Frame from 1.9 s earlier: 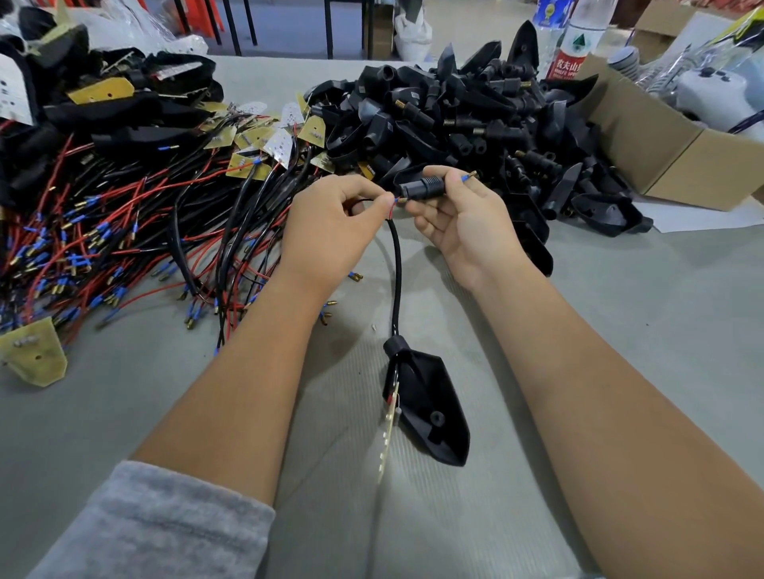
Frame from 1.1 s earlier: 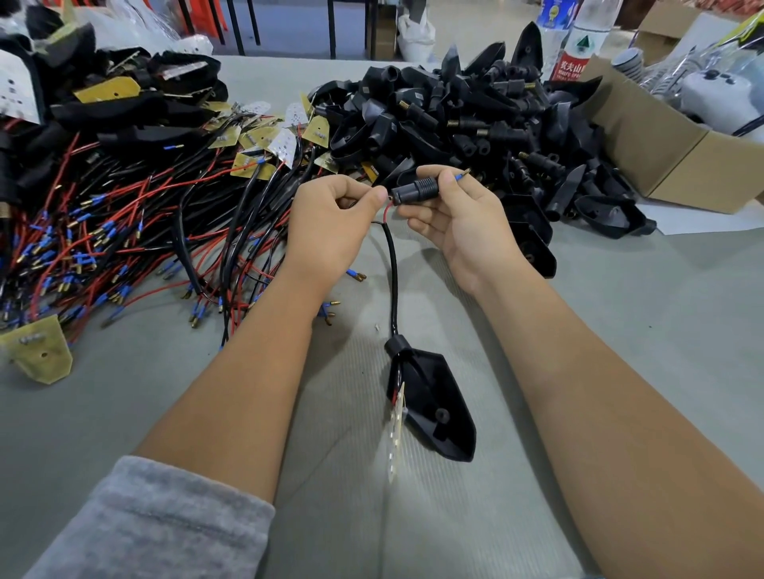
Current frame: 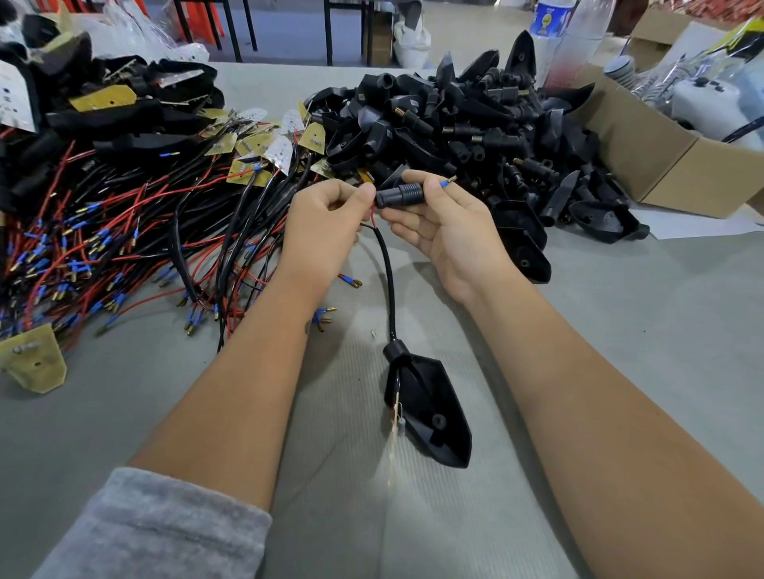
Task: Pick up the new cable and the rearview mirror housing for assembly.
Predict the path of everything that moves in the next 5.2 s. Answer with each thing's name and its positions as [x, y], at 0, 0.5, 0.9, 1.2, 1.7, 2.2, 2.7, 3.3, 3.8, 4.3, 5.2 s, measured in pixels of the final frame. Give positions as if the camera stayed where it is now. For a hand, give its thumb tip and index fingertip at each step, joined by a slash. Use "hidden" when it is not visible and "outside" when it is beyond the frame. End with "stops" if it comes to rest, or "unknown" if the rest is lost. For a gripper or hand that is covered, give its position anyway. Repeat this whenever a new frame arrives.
black mirror housing with wired LED board: [431, 407] [427, 399] [430, 399] [428, 406] [429, 394] [424, 401] [425, 401] [424, 394] [418, 377] [403, 356] [389, 344]
black ribbed mounting stem: [400, 196] [399, 196] [399, 196] [398, 199] [400, 195] [404, 195] [402, 195] [399, 191] [415, 188] [419, 183] [401, 212]
left hand: [368, 182]/[373, 207] [369, 188]/[373, 204] [358, 190]/[368, 194] [365, 196]/[375, 203] [359, 190]/[373, 199] [373, 203]/[379, 202] [373, 208]/[382, 212] [367, 195]/[370, 189] [384, 209]/[383, 200] [380, 209]/[385, 198] [365, 193]/[393, 199]
right hand: [430, 181]/[402, 178] [423, 186]/[400, 181] [408, 195]/[402, 189] [406, 199]/[401, 193] [405, 202]/[405, 184] [411, 185]/[406, 194] [406, 200]/[407, 186] [402, 197]/[395, 189] [418, 187]/[406, 186] [423, 182]/[419, 174] [401, 191]/[395, 208]

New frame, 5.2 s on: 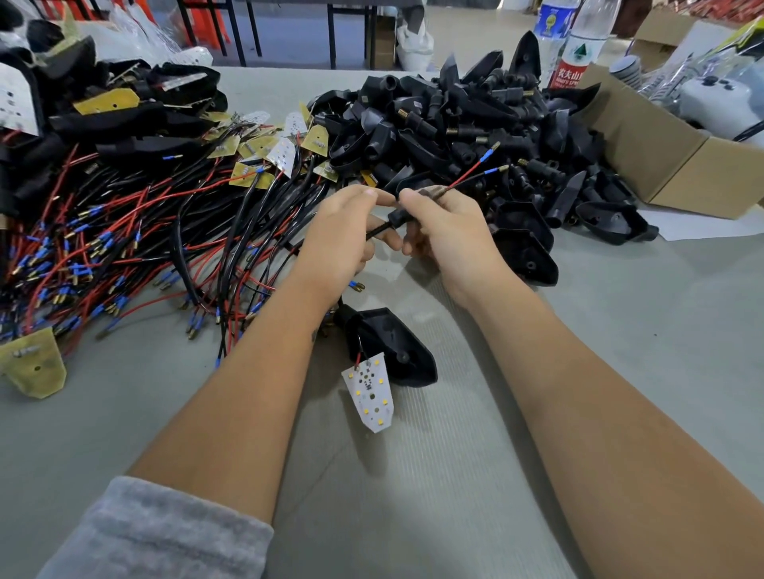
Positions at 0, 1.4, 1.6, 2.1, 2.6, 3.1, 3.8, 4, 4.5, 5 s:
black mirror housing with wired LED board: [393, 347] [350, 299] [345, 288] [353, 285] [379, 231] [370, 213] [333, 188] [330, 187] [321, 183] [297, 177]
black ribbed mounting stem: [405, 214] [391, 210] [389, 209] [392, 207] [453, 182] [442, 185] [415, 178] [413, 182] [401, 182] [377, 180]
left hand: [367, 194]/[397, 200] [390, 201]/[396, 226] [385, 199]/[395, 228] [336, 166]/[378, 220] [398, 217]/[384, 195] [370, 202]/[369, 182] [331, 168]/[333, 165] [329, 169]/[329, 169] [316, 169]/[320, 175] [297, 163]/[294, 168]
right hand: [404, 193]/[398, 210] [517, 173]/[490, 167] [517, 172]/[497, 163] [380, 206]/[376, 203] [447, 174]/[451, 174] [407, 198]/[428, 177] [459, 160]/[450, 167] [459, 172]/[460, 172] [445, 182]/[443, 186] [429, 179]/[425, 175]

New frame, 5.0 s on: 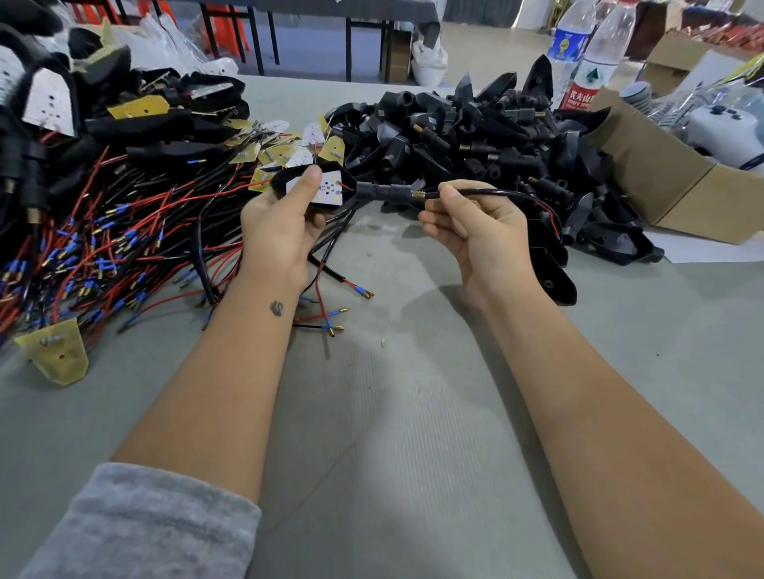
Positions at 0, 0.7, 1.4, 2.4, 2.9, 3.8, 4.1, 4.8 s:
black mirror housing with wired LED board: [315, 186] [146, 92] [53, 106] stops
black ribbed mounting stem: [393, 192] [176, 167] [35, 188] stops
cable with white LED board: hidden hidden hidden [283, 259] [293, 246] [487, 198] [497, 171] [503, 224]
black mirror housing: hidden hidden hidden hidden hidden hidden [476, 237] [466, 249]
left hand: [317, 173]/[314, 178] [150, 82]/[147, 101] [277, 174]/[278, 187] [156, 239]/[103, 207] [84, 195]/[93, 161] [409, 226]/[402, 243] [410, 226]/[414, 229] [393, 241]/[401, 249]
right hand: [443, 194]/[439, 190] [214, 249]/[180, 237] [308, 250]/[302, 246] [287, 227]/[274, 240] [303, 207]/[283, 209] [521, 182]/[554, 197] [455, 180]/[446, 175] [481, 200]/[475, 192]

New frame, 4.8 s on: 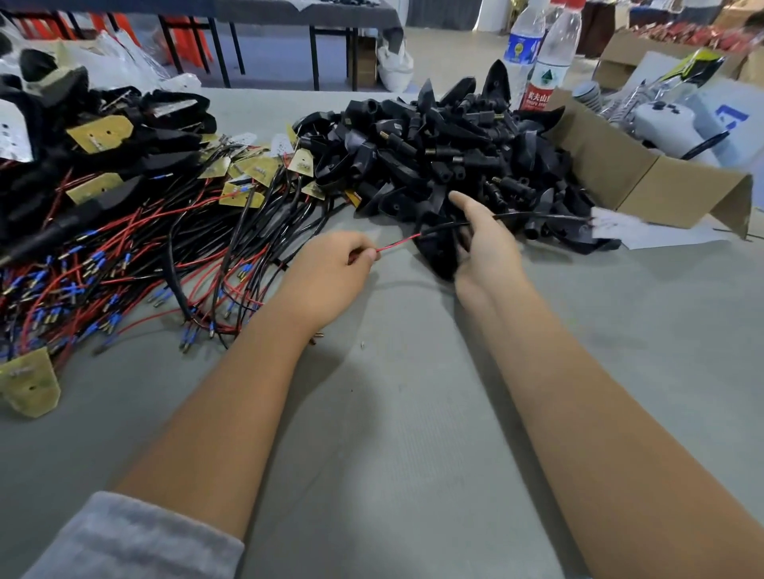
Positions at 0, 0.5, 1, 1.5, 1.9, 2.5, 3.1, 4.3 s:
cable with white LED board: [472, 222] [450, 207] [432, 208] [470, 193] [459, 201] [475, 188] [472, 234] [453, 224]
black mirror housing: [438, 248] [393, 266] [401, 278] [394, 259] [377, 249] [373, 249] [369, 211] [376, 214]
left hand: [367, 245]/[376, 253] [365, 241]/[374, 243] [373, 254]/[381, 241] [356, 244]/[352, 244] [344, 231]/[344, 237] [345, 233]/[345, 234] [346, 228]/[344, 202] [316, 201]/[336, 198]
right hand: [449, 200]/[442, 194] [422, 201]/[406, 208] [383, 223]/[379, 230] [426, 194]/[425, 193] [411, 199]/[399, 199] [401, 202]/[392, 210] [387, 217]/[389, 212] [398, 206]/[399, 210]

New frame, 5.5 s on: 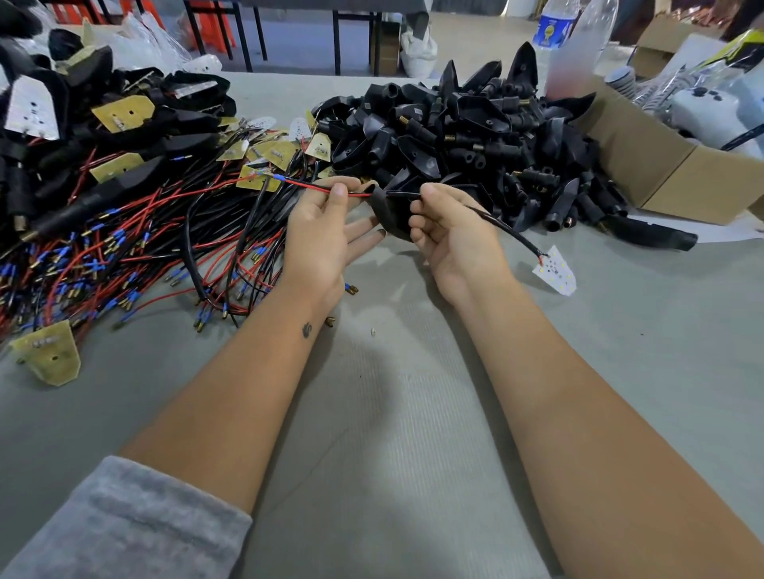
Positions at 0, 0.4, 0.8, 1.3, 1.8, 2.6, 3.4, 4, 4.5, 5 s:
cable with white LED board: [412, 195] [399, 187] [388, 199] [352, 192] [308, 180] [305, 187] [403, 203] [399, 186] [340, 223] [356, 296]
black mirror housing: [394, 212] [391, 201] [394, 205] [365, 181] [322, 169] [395, 216] [407, 326] [438, 331] [452, 325] [465, 335]
left hand: [339, 188]/[359, 188] [342, 189]/[357, 178] [345, 188]/[371, 181] [298, 185]/[325, 180] [255, 182]/[280, 174] [352, 194]/[369, 191] [421, 244]/[433, 263] [403, 214]/[396, 196] [255, 169]/[285, 178] [349, 176]/[368, 198]
right hand: [420, 193]/[422, 193] [421, 190]/[428, 199] [401, 199]/[410, 206] [392, 206]/[408, 202] [460, 165]/[427, 191] [397, 205]/[405, 221] [395, 196]/[384, 220] [402, 197]/[398, 218] [365, 235]/[379, 264] [461, 178]/[449, 189]

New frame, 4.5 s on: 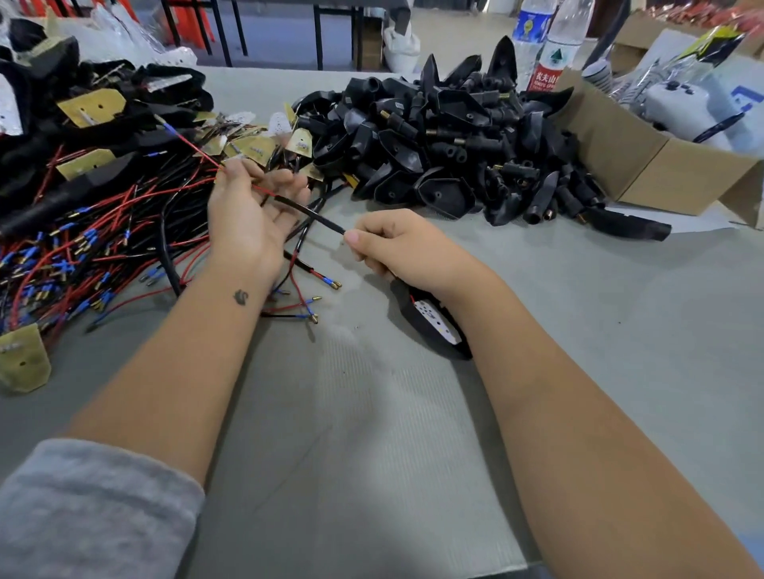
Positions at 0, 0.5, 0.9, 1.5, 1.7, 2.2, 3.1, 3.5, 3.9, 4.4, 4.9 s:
cable with white LED board: [320, 218] [339, 292] [346, 308] [345, 315] [345, 315] [344, 315] [350, 308] [343, 316] [343, 316] [349, 313] [356, 305]
black mirror housing: [434, 319] [448, 329] [433, 390] [435, 400] [434, 401] [431, 402] [437, 429] stops
black ribbed mounting stem: hidden hidden [492, 184] [500, 179] [514, 182] [511, 180] [418, 190] [424, 182] [406, 192] [371, 204] [374, 204]
left hand: [231, 165]/[262, 174] [328, 171]/[348, 194] [349, 191]/[370, 205] [352, 202]/[373, 216] [355, 204]/[375, 218] [357, 203]/[377, 217] [350, 203]/[369, 208] [377, 202]/[384, 204] [374, 203]/[380, 213] [354, 192]/[363, 194] [356, 194]/[362, 196]
right hand: [345, 231]/[360, 260] [441, 173]/[429, 183] [491, 199]/[487, 172] [485, 188]/[485, 202] [494, 188]/[493, 204] [486, 192]/[511, 182] [416, 193]/[415, 185] [424, 181]/[416, 181] [410, 195]/[409, 179] [368, 212]/[368, 194] [405, 191]/[392, 195]

